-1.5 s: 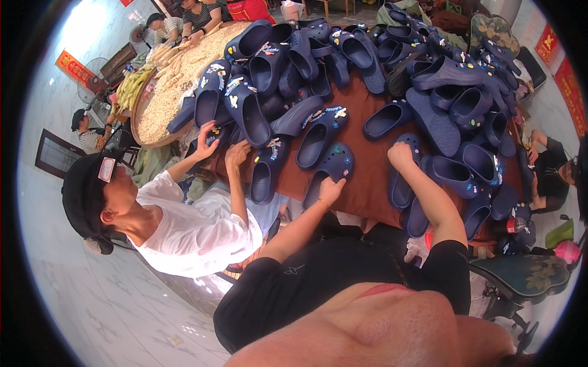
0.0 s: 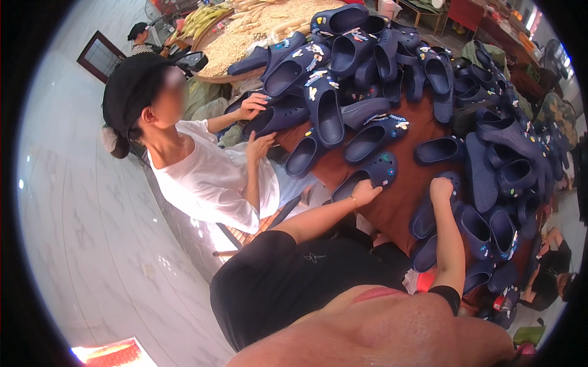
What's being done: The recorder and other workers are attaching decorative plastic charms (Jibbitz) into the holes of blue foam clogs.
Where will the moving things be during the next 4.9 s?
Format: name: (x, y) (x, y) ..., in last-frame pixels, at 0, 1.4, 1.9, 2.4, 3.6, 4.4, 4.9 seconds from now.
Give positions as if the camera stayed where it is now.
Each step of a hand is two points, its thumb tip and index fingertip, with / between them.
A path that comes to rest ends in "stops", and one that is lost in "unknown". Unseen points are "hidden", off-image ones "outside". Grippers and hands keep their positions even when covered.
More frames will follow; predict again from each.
navy clog with small round charms: (367, 178) (368, 177) (370, 177) (368, 178) (382, 142) (400, 107) (400, 107)
left hand: (381, 190)/(377, 185) (382, 190)/(377, 183) (383, 190)/(377, 186) (382, 190)/(377, 185) (395, 160)/(390, 150) (378, 187)/(387, 173) (378, 196)/(385, 185)
right hand: (436, 186)/(439, 187) (437, 184)/(441, 186) (442, 182)/(442, 185) (441, 182)/(441, 185) (428, 203)/(450, 195) (441, 203)/(455, 196) (467, 241)/(473, 239)

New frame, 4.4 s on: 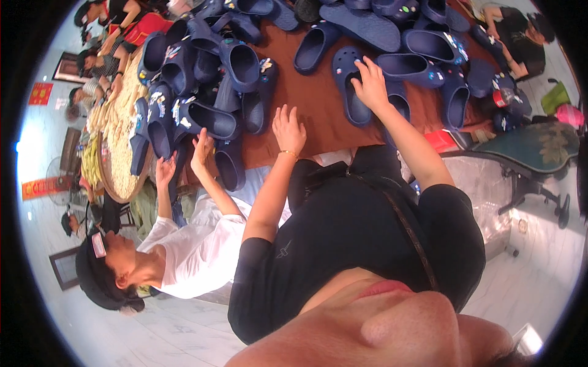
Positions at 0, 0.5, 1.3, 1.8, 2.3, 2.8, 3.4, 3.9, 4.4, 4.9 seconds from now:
plain navy clog: (396, 106) (396, 106) (396, 106) (396, 106) (388, 101) (392, 103) (397, 105) (311, 36) (272, 50) (272, 50)
navy clog with blue flower charm: (410, 69) (411, 72) (312, 118) (312, 92) (310, 113) (295, 123) (294, 126) (293, 120) (297, 122) (298, 117)
left hand: (300, 124)/(293, 108) (308, 129)/(304, 116) (303, 124)/(295, 118) (308, 117)/(302, 108) (303, 129)/(292, 110) (284, 141)/(276, 124) (285, 134)/(275, 123) (280, 135)/(275, 123) (293, 134)/(283, 121) (281, 133)/(275, 119)
right hand: (357, 80)/(361, 63) (416, 82)/(419, 76) (330, 137)/(325, 136) (335, 125)/(329, 123) (395, 109)/(405, 94) (416, 81)/(416, 80) (411, 114)/(416, 105) (343, 49)/(348, 40) (372, 75)/(375, 64) (381, 95)/(380, 94)

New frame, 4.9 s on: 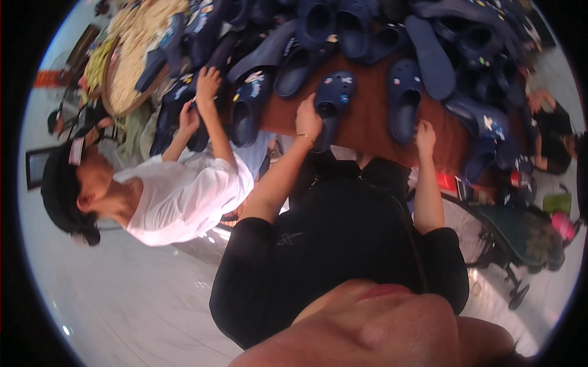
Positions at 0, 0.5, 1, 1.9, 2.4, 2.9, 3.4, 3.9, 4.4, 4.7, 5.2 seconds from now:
navy clog with a few tiny charms: (404, 99) (396, 105) (371, 14) (342, 16) (372, 8) (366, 26) stops
navy clog with blue flower charm: (331, 106) (329, 110) (326, 105) (330, 108) (328, 109) (321, 106) (333, 107) (327, 112) (332, 115) (332, 113) (335, 118)
navy clog with lettering charm: (480, 118) (480, 118) (480, 118) (480, 118) (480, 118) (476, 116) (483, 127) (410, 125) (404, 127) (406, 126) (409, 128)
white rabbit charm: hidden hidden hidden hidden hidden hidden hidden (414, 142) (414, 142) (395, 133) (365, 120)
left hand: (306, 113)/(306, 97) (312, 118)/(310, 101) (308, 114)/(307, 97) (312, 115)/(310, 99) (310, 117)/(310, 100) (308, 114)/(308, 98) (313, 114)/(312, 98) (309, 115)/(310, 100) (311, 117)/(316, 102) (313, 116)/(317, 100) (316, 120)/(320, 104)
right hand: (415, 120)/(413, 118) (406, 121)/(408, 121) (396, 35)/(396, 31) (354, 39)/(348, 41) (392, 37)/(388, 44) (465, 112)/(460, 109) (495, 132)/(491, 131) (431, 124)/(430, 125) (397, 133)/(404, 114) (395, 128)/(396, 122) (397, 132)/(397, 132)

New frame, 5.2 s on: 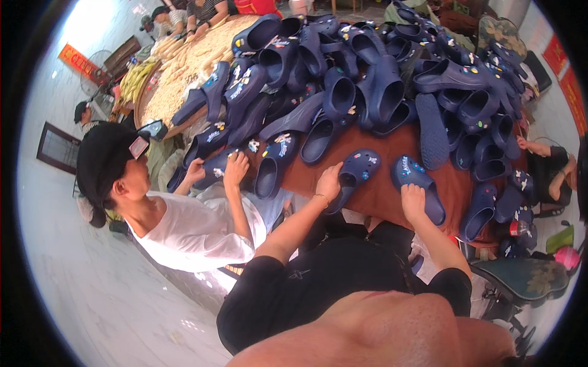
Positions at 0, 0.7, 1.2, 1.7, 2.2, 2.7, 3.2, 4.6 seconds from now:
navy clog with blue flower charm: (353, 178) (355, 185) (355, 186) (355, 188) (363, 181) (365, 177) (356, 184) (358, 180)
white rabbit charm: (381, 173) (354, 163) (351, 165) (350, 169) (356, 167) (362, 166) stops
white and blue lettering charm: (405, 166) (405, 166) (405, 166) (405, 166) (405, 166) (405, 166) (405, 166) (385, 161)
left hand: (336, 179)/(341, 164) (347, 178)/(347, 172) (346, 178)/(346, 171) (345, 178)/(346, 171) (353, 180)/(359, 163) (351, 171)/(360, 164) (362, 201)/(354, 191) (367, 196)/(359, 192)
right hand: (407, 193)/(407, 192) (359, 157)/(360, 157) (358, 167)/(361, 164) (359, 170)/(357, 164) (382, 160)/(382, 161) (430, 168)/(430, 167) (415, 169)/(422, 165) (382, 165)/(383, 162)

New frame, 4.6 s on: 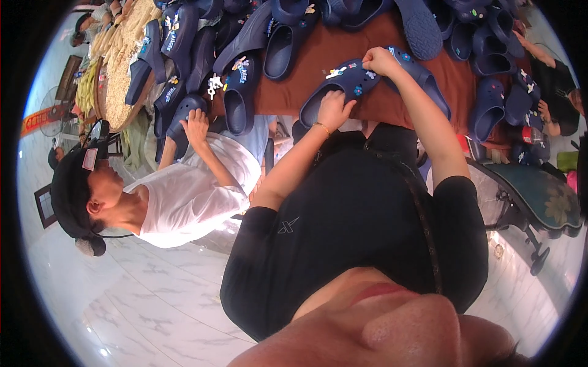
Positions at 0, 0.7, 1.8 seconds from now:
right hand: (365, 67)/(366, 63) (365, 70)/(369, 61) (395, 62)/(399, 60)

